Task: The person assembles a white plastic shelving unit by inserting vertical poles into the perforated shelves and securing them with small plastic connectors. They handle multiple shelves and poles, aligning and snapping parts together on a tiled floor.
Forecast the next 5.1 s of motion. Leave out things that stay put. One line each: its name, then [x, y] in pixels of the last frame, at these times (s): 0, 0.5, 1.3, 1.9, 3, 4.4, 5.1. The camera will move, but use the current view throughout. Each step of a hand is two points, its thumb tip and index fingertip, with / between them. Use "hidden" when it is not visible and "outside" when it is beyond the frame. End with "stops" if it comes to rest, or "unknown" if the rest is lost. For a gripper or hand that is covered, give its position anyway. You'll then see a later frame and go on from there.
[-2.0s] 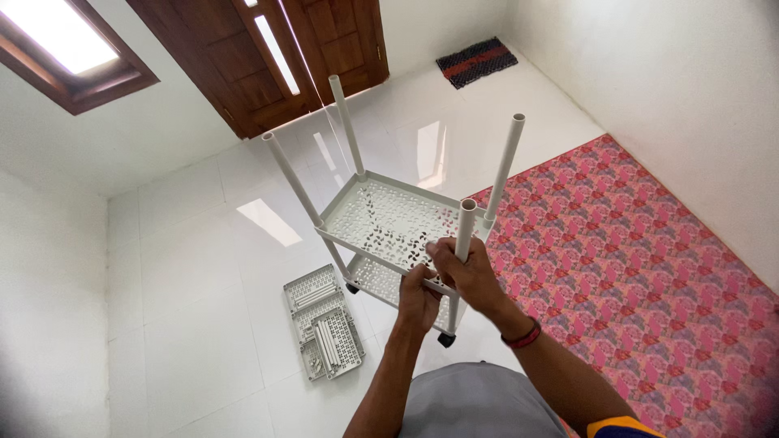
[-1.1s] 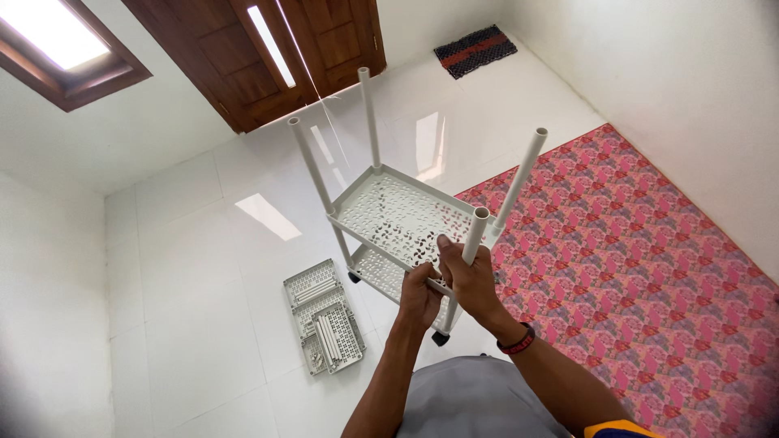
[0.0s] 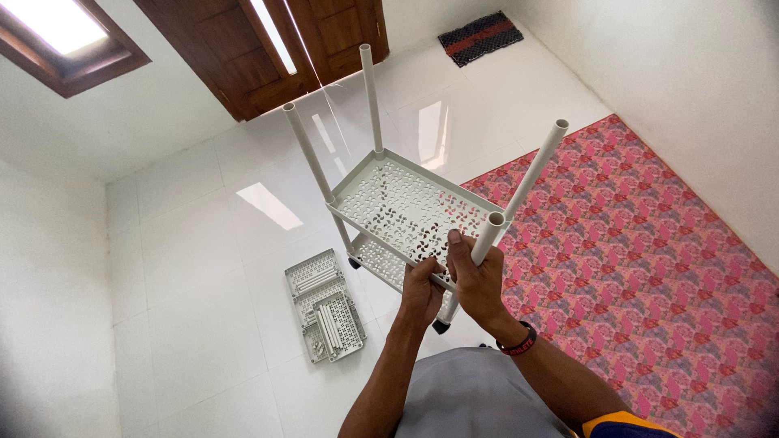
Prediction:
white wheeled shelving unit with upright poles: [411, 217] [436, 213] [407, 217] [445, 219] [428, 216] [448, 217] [422, 213]
left hand: [438, 264]/[438, 257] [434, 273]/[433, 264] [435, 267]/[433, 256] [428, 275]/[429, 273] [424, 271]/[422, 274] [430, 270]/[425, 278] [428, 270]/[417, 282]
right hand: [457, 235]/[456, 271] [454, 301]/[478, 299] [458, 231]/[460, 269] [437, 313]/[468, 314] [443, 305]/[464, 304] [442, 317]/[470, 315] [431, 274]/[452, 302]

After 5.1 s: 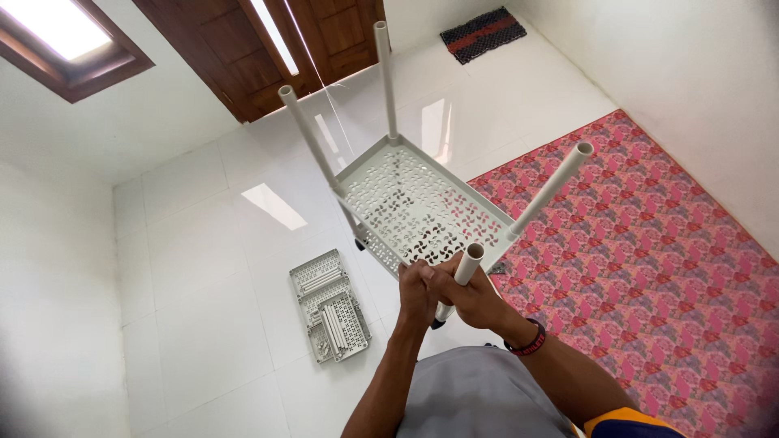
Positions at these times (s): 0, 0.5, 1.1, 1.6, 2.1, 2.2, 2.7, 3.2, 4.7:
white wheeled shelving unit with upright poles: [420, 213] [408, 214] [436, 222] [399, 226] [411, 219] [417, 218] [438, 226] [447, 219] [419, 219]
left hand: [428, 269]/[417, 282] [425, 262]/[425, 269] [430, 256]/[430, 262] [425, 254]/[422, 260] [428, 256]/[424, 266] [430, 261]/[434, 265] [458, 282]/[459, 257] [472, 283]/[461, 291] [425, 248]/[447, 246]
right hand: [429, 273]/[451, 301] [436, 280]/[453, 293] [429, 255]/[460, 275] [436, 224]/[452, 257] [444, 260]/[472, 271] [442, 261]/[474, 268] [449, 223]/[479, 244] [457, 232]/[485, 246] [442, 256]/[455, 265]

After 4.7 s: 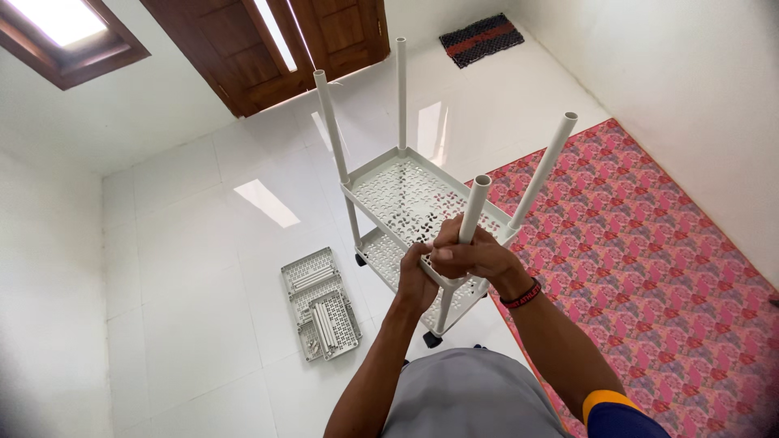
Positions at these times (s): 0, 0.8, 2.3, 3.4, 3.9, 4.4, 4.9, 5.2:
white wheeled shelving unit with upright poles: [420, 217] [406, 222] [436, 214] [426, 213] [405, 224] [436, 211] [414, 213] [384, 228]
left hand: [425, 246]/[446, 245] [425, 254]/[432, 257] [430, 257]/[424, 265] [423, 263]/[423, 260] [426, 258]/[419, 263] [422, 255]/[415, 263] [419, 249]/[424, 254] [421, 259]/[417, 258]
right hand: [444, 252]/[456, 262] [441, 223]/[461, 255] [435, 270]/[466, 280] [433, 271]/[461, 284] [444, 225]/[452, 259] [438, 294]/[455, 298] [422, 241]/[439, 267] [451, 209]/[458, 246]

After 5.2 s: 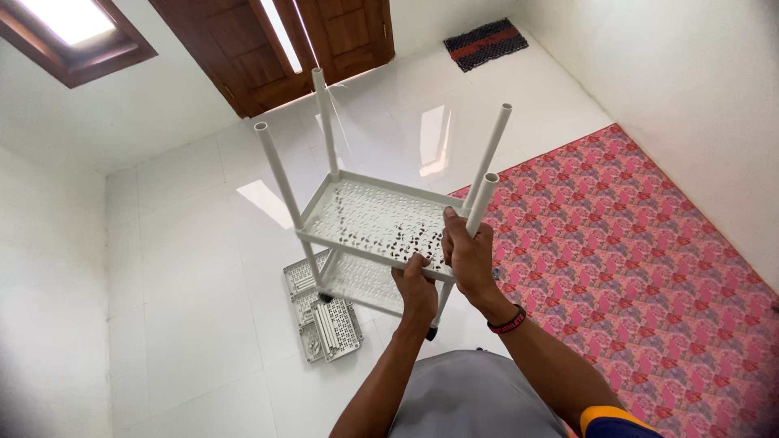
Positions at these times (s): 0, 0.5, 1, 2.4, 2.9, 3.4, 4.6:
white wheeled shelving unit with upright poles: [383, 231] [411, 213] [391, 229] [412, 223] [404, 232] [404, 224] [426, 220]
left hand: [421, 261]/[417, 261] [423, 263]/[416, 267] [425, 263]/[417, 256] [371, 275]/[379, 269] [303, 242]/[328, 237] [334, 240]/[342, 247] [371, 252]/[376, 251]
right hand: [449, 212]/[456, 249] [433, 278]/[465, 280] [439, 230]/[456, 263] [483, 217]/[470, 209] [480, 214]/[471, 203] [484, 211]/[472, 208] [479, 200]/[468, 203]

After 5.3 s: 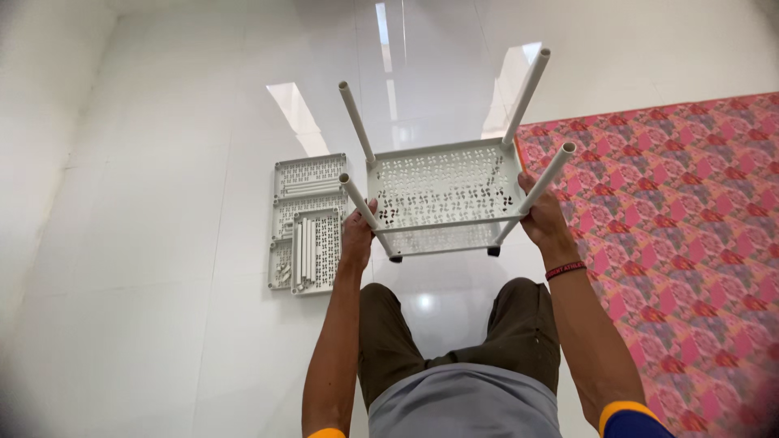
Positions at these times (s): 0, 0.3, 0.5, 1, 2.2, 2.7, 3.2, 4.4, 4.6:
white perforated shelf tray holding loose poles: [316, 251] [316, 251] [316, 251] [316, 251] [316, 251] [316, 251] [316, 251] [319, 283] [313, 276]
left hand: [373, 203]/[378, 214] [374, 202]/[381, 211] [377, 200]/[384, 208] [382, 206]/[389, 207] [376, 218]/[381, 218] [337, 258]/[343, 256] [307, 312]/[312, 309] [325, 328]/[326, 327] [315, 323]/[318, 320]
right hand: [522, 173]/[514, 176] [513, 177]/[503, 183] [507, 183]/[498, 188] [495, 185]/[486, 182] [501, 216]/[496, 213] [409, 234]/[403, 236] [350, 247]/[348, 250] [336, 244]/[337, 239] [335, 238]/[334, 234]

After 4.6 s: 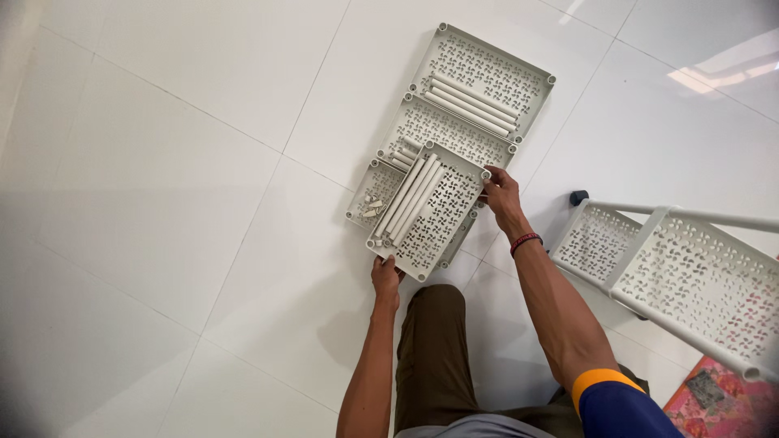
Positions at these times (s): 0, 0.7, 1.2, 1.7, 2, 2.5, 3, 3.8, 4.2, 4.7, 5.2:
white perforated shelf tray holding loose poles: [428, 211] [456, 231] [535, 306] outside outside outside outside outside outside outside outside
left hand: [391, 257]/[392, 252] [372, 250]/[369, 237] [377, 273]/[383, 248] [548, 421]/[543, 335] [714, 417]/[681, 330] outside outside [758, 299]/[743, 262] [760, 305]/[742, 267] [743, 300]/[727, 266] [747, 303]/[723, 265]
right hand: [485, 177]/[482, 168] [544, 246]/[541, 222] [667, 385]/[673, 321] outside outside outside outside outside outside outside outside

